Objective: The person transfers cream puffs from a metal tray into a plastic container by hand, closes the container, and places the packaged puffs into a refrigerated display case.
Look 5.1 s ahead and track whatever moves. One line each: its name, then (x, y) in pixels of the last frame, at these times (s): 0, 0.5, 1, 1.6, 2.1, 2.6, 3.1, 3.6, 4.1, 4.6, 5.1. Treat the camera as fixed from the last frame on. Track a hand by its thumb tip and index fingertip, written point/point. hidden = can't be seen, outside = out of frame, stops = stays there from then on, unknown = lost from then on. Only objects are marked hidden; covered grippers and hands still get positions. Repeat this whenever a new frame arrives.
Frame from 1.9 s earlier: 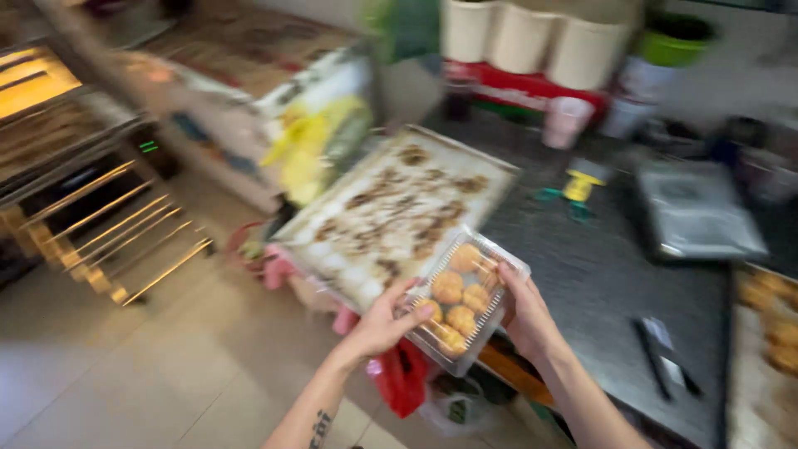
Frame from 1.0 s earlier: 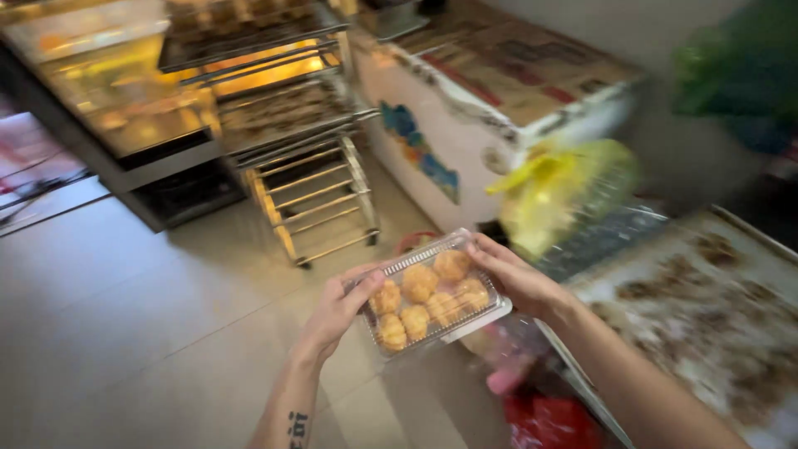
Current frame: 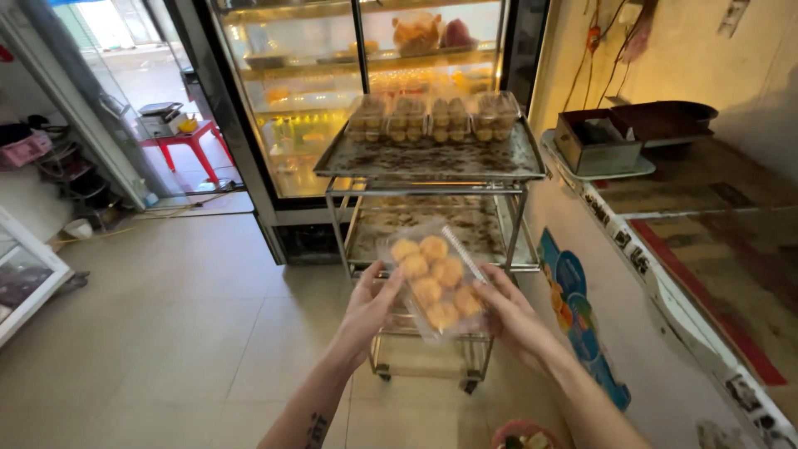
clear plastic box packed with cream puffs: (435, 281) (359, 162) (344, 148) (340, 145) (316, 134) hidden hidden hidden hidden hidden hidden
left hand: (397, 273)/(386, 261) (350, 163)/(347, 155) (342, 151)/(332, 151) (339, 148)/(333, 148) (321, 127)/(318, 119) (480, 335)/(520, 312) outside unknown
right hand: (476, 286)/(465, 270) (394, 185)/(400, 175) (369, 160)/(377, 154) (366, 160)/(375, 158) (386, 155)/(389, 163) (562, 328)/(537, 301) outside unknown

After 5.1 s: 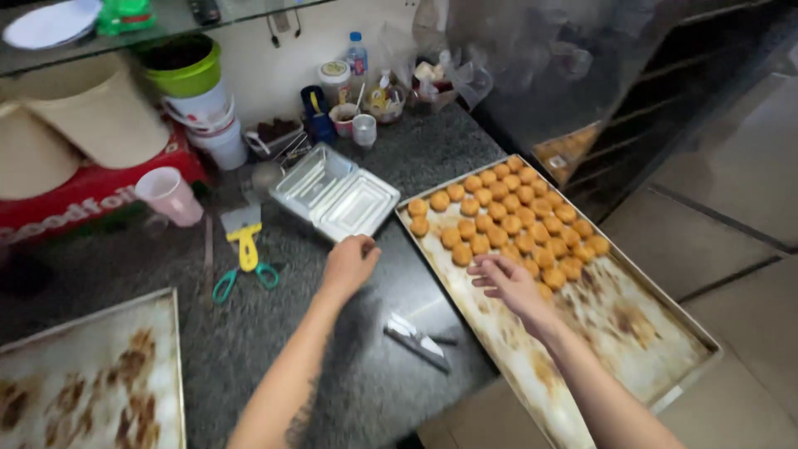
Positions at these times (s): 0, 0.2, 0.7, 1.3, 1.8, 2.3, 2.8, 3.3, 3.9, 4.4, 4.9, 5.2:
clear plastic clamshell container: hidden hidden (339, 197) (337, 185) (309, 253) (349, 336) (361, 340) stops
black and silver stapler: (419, 342) (419, 342) (419, 342) (419, 342) (419, 342) (430, 305) (438, 317) stops
golden cream puff: (544, 295) (544, 295) (544, 295) (544, 295) (544, 295) (544, 295) (544, 295) (541, 308) (457, 278) (322, 323) stops
left hand: (378, 250)/(373, 243) (385, 227)/(376, 215) (383, 221)/(375, 220) (338, 166)/(340, 167) (328, 273)/(324, 265) (378, 406)/(387, 389) (410, 335)/(406, 321) (475, 295)/(474, 284) (335, 320)/(329, 307) (298, 332)/(299, 330) (301, 302)/(290, 299) (369, 271)/(364, 263)
right hand: (490, 261)/(477, 261) (461, 241)/(454, 240) (403, 217)/(400, 213) (377, 226)/(373, 207) (387, 285)/(385, 259) (423, 324)/(424, 287) (489, 281)/(495, 265) (540, 320)/(550, 297) (457, 282)/(456, 262) (324, 335)/(321, 319) (382, 276)/(381, 267) (464, 254)/(464, 236)

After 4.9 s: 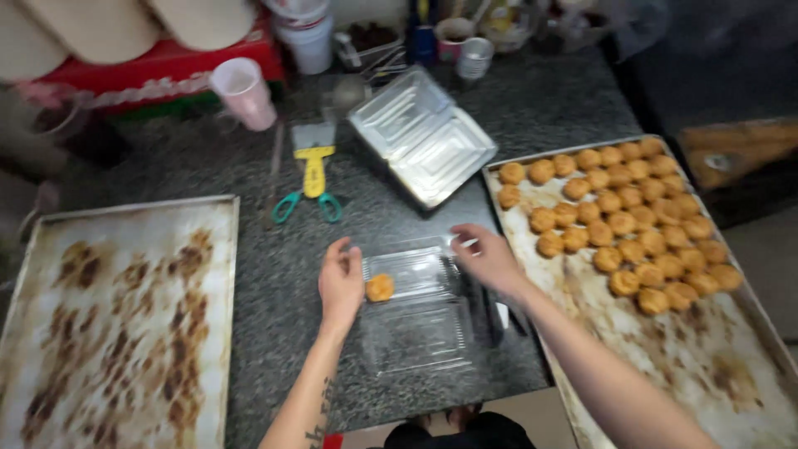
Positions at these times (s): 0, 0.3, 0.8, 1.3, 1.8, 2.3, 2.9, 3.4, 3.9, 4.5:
golden cream puff: (550, 244) (550, 244) (535, 234) (403, 275) (412, 282) stops
golden cream puff: (542, 221) (542, 221) (542, 221) (542, 221) (542, 221) (537, 215) (445, 255) (437, 279) stops
golden cream puff: (509, 196) (509, 196) (509, 196) (509, 196) (509, 196) (509, 196) (509, 196) (509, 196) (512, 190) (431, 219)
left hand: (355, 250)/(344, 241) (437, 236)/(432, 224) (401, 242)/(395, 228) (367, 263)/(361, 250) (390, 248)/(384, 238) (422, 246)/(419, 236) (418, 276)/(413, 265) (416, 269)/(413, 255) (422, 248)/(419, 236) (362, 258)/(348, 241)
right hand: (450, 246)/(449, 233) (550, 243)/(556, 221) (526, 241)/(544, 213) (398, 286)/(398, 259) (454, 241)/(456, 222) (537, 222)/(542, 202) (455, 246)/(450, 234) (443, 250)/(441, 236) (510, 199)/(513, 172) (422, 221)/(437, 206)

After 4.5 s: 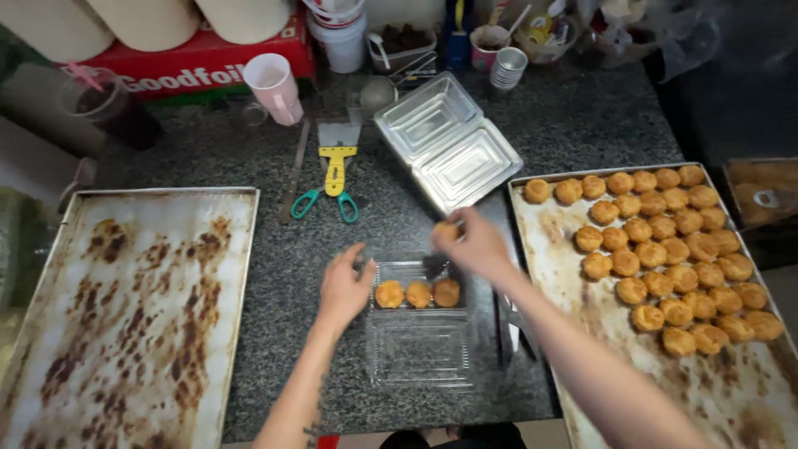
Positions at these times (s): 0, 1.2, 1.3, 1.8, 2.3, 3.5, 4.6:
golden cream puff: (446, 233) (393, 266) stops
golden cream puff: (536, 191) (536, 191) (536, 191) (536, 191) (421, 261) stops
pair of golden cream puffs: (592, 252) (592, 252) (592, 252) (592, 252) (592, 252) (607, 251) (510, 249)
left hand: (372, 265)/(361, 245) (460, 235)/(459, 222) (463, 235)/(461, 223) (410, 240)/(407, 228) (384, 262)/(381, 249) (572, 235)/(571, 220) (513, 263)/(509, 231)
right hand: (436, 235)/(454, 221) (557, 211)/(571, 192) (555, 197)/(568, 176) (529, 189)/(554, 175) (411, 262)/(429, 252) (605, 280)/(622, 249) (527, 264)/(524, 239)

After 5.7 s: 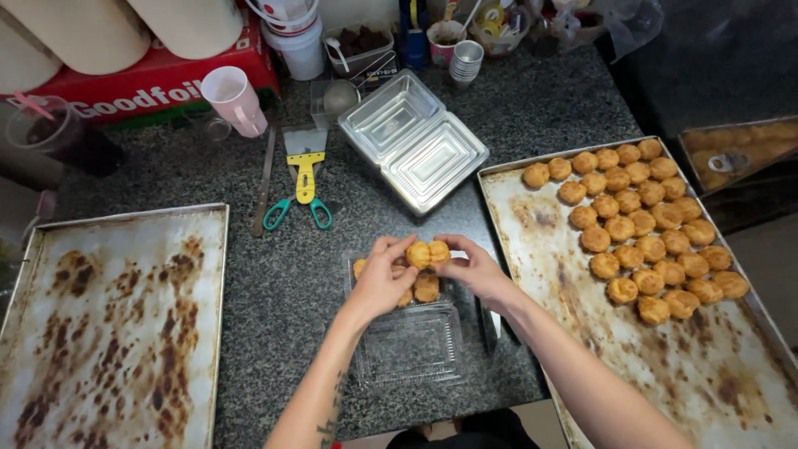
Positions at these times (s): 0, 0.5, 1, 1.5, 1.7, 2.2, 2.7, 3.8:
clear plastic clamshell container: (403, 318) (403, 318) (403, 318) (403, 318) (403, 318) (398, 318) (360, 361) (432, 395)
black and silver stapler: (494, 324) (494, 324) (494, 324) (494, 324) (494, 324) (488, 313) (501, 328) (495, 440)
left hand: (416, 270)/(415, 236) (411, 275)/(412, 231) (408, 277)/(406, 252) (399, 278)/(404, 249) (400, 281)/(404, 253) (414, 398)/(419, 392) (292, 394)/(278, 369) (442, 426)/(448, 383)
right hand: (436, 267)/(435, 240) (434, 267)/(437, 239) (429, 269)/(434, 250) (436, 279)/(433, 253) (474, 274)/(478, 253) (484, 335)/(502, 296) (519, 305)/(489, 314) (515, 436)/outside

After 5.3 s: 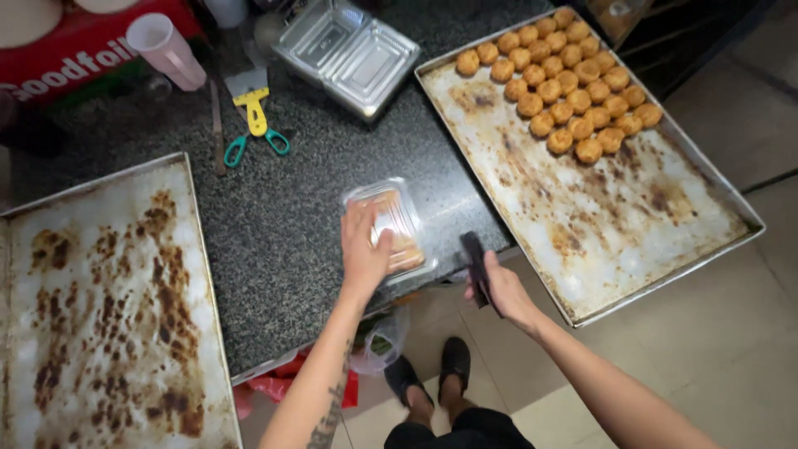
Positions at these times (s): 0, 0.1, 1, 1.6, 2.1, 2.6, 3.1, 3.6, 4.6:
clear plastic clamshell container: (389, 231) (389, 228) (394, 223) (399, 222) (402, 223) (364, 265) (372, 276) stops
black and silver stapler: (478, 268) (486, 266) (445, 282) (438, 281) (444, 285) (489, 262) (476, 276) (455, 281) (449, 282)
left hand: (389, 233)/(374, 203) (381, 237)/(361, 208) (414, 271)/(417, 279) (417, 273)/(420, 282) (413, 273)/(414, 285) (331, 244)/(328, 226) (418, 242)/(417, 243) (431, 258)/(431, 261) (433, 261)/(431, 263)
right hand: (487, 254)/(470, 284) (498, 248)/(474, 277) (458, 274)/(467, 304) (449, 273)/(460, 301) (455, 278)/(461, 300) (500, 245)/(493, 282) (486, 264)/(489, 299) (463, 279)/(474, 300) (457, 277)/(475, 300)

